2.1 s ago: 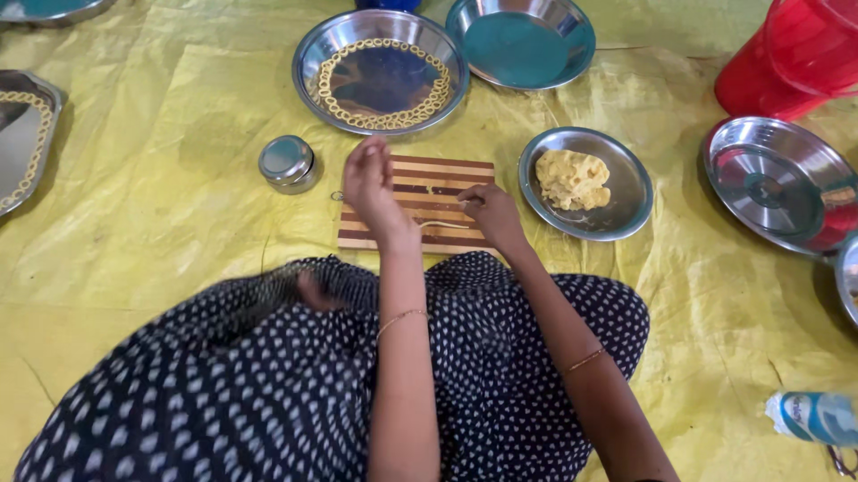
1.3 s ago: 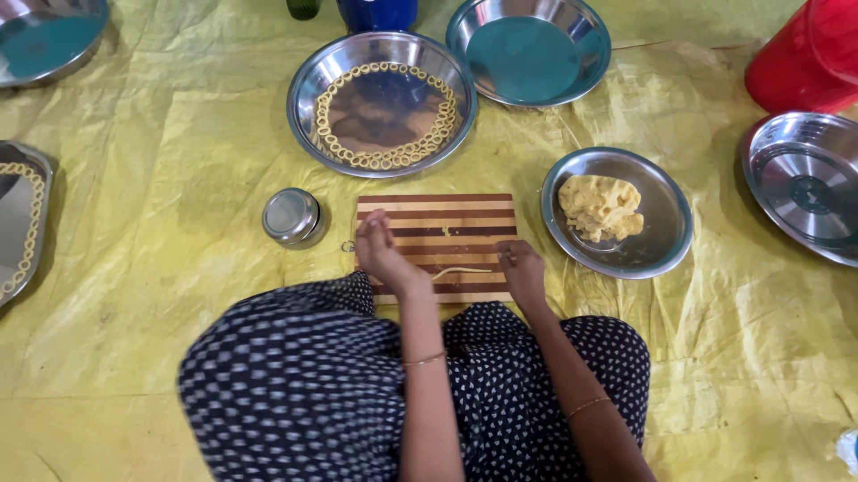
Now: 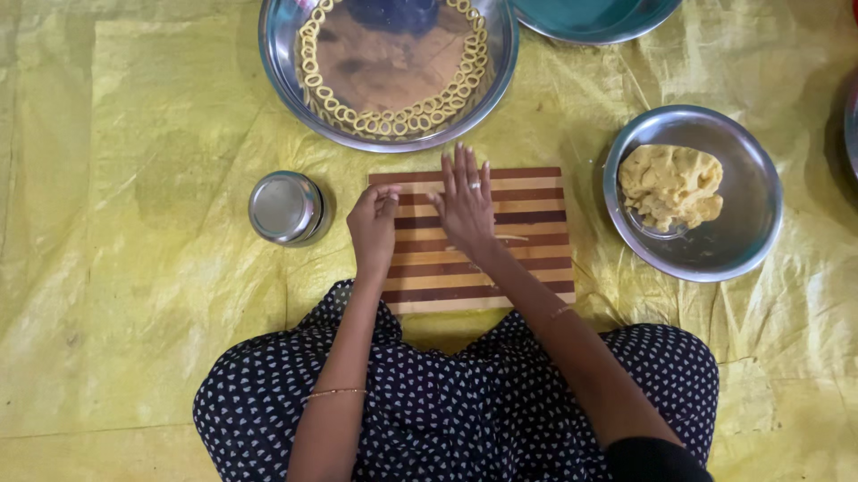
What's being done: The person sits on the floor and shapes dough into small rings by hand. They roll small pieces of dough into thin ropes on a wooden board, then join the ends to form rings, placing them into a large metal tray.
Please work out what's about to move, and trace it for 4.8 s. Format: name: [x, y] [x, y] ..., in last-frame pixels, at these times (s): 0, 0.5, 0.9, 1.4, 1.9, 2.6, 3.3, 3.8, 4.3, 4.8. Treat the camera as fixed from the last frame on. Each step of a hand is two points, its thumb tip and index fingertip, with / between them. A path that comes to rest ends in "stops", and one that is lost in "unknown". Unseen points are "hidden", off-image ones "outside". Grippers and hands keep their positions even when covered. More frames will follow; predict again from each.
thin dough rope / ring: [488, 240] [489, 262] [487, 237] [486, 247] [476, 236] [479, 248] [481, 247] [474, 272] [465, 274] [468, 258]
left hand: [393, 196]/[398, 191] [392, 191]/[398, 186] [385, 189]/[389, 184] [384, 183]/[390, 179] [384, 178]/[390, 174] [386, 183]/[393, 180] [386, 180]/[394, 175] [433, 219]/[438, 217] [453, 260]/[466, 260] [454, 262]/[458, 256]
right hand: [429, 191]/[447, 152] [435, 253]/[449, 213] [419, 195]/[437, 161] [419, 233]/[433, 196] [437, 196]/[454, 158] [455, 225]/[469, 185] [455, 211]/[465, 173] [487, 269]/[482, 258] [477, 264]/[477, 256] [484, 258]/[482, 245]

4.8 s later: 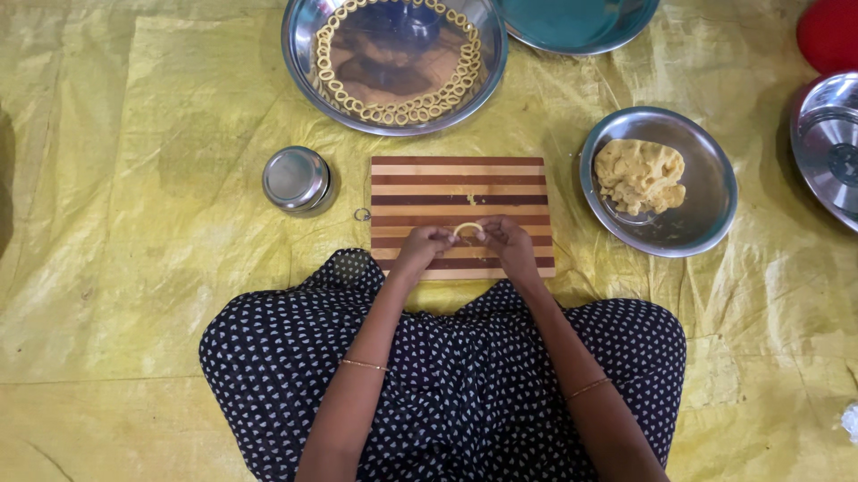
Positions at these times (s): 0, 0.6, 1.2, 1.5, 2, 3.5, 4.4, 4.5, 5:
thin dough rope / ring: [468, 226] [463, 227] [466, 226] [466, 226] [451, 215] [441, 203] stops
short dough strip: hidden hidden hidden hidden [472, 235] [463, 261] stops
left hand: [453, 240]/[457, 237] [461, 231]/[463, 224] [464, 232]/[471, 228] [462, 232]/[469, 225] [453, 220]/[454, 216] [441, 204]/[445, 202] stops
right hand: [481, 236]/[479, 225] [469, 238]/[472, 223] [472, 235]/[476, 219] [473, 233]/[477, 218] [470, 236]/[466, 229] [467, 241]/[463, 237] stops

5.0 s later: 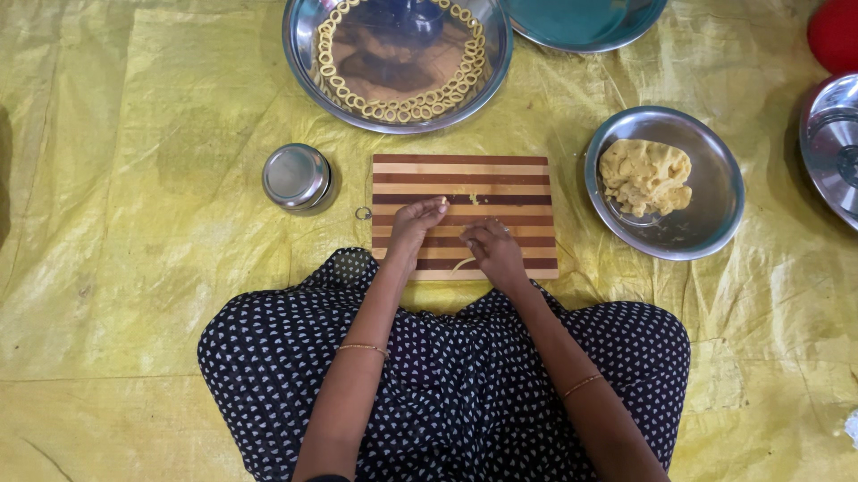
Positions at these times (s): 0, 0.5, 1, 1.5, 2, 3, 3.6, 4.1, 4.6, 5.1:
thin dough rope / ring: [444, 204] [445, 206] [444, 202] [444, 204] [445, 204] [443, 205] [443, 205] [442, 207] [439, 206] [461, 226]
left hand: [447, 209]/[446, 203] [442, 207]/[444, 199] [445, 209]/[446, 204] [443, 205]/[448, 199] [443, 203]/[448, 199] [440, 200]/[446, 205] [443, 203]/[447, 205] [441, 204]/[447, 205] [439, 202]/[447, 206] [460, 231]/[462, 235]

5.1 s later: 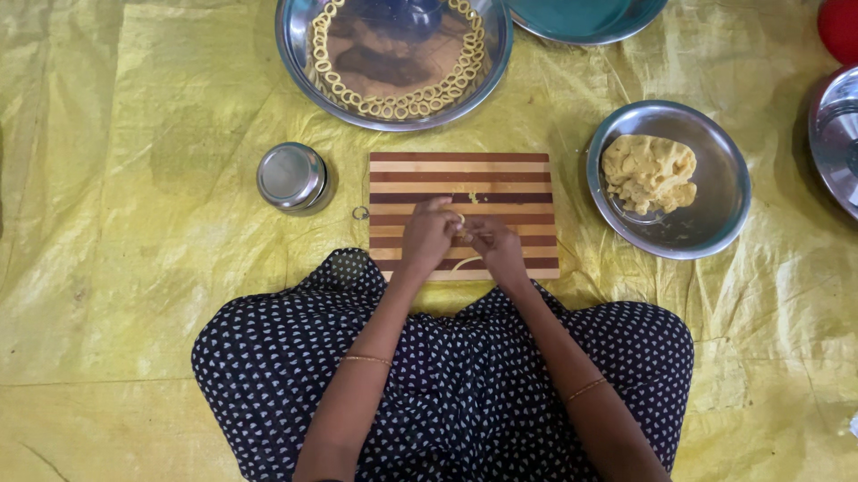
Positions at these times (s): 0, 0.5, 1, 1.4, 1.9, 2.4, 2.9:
thin dough rope / ring: [460, 220] [464, 235] [422, 128] [387, 90] [381, 97] [383, 102] [382, 104]
left hand: [459, 225]/[461, 228] [455, 214]/[460, 211] [437, 191]/[443, 187] [439, 185]/[444, 177] stops
right hand: [466, 238]/[464, 222] [474, 239]/[466, 221] [444, 115]/[433, 109] [395, 90]/[387, 72] [396, 95]/[372, 79] [405, 102]/[385, 82] [406, 105]/[381, 85]

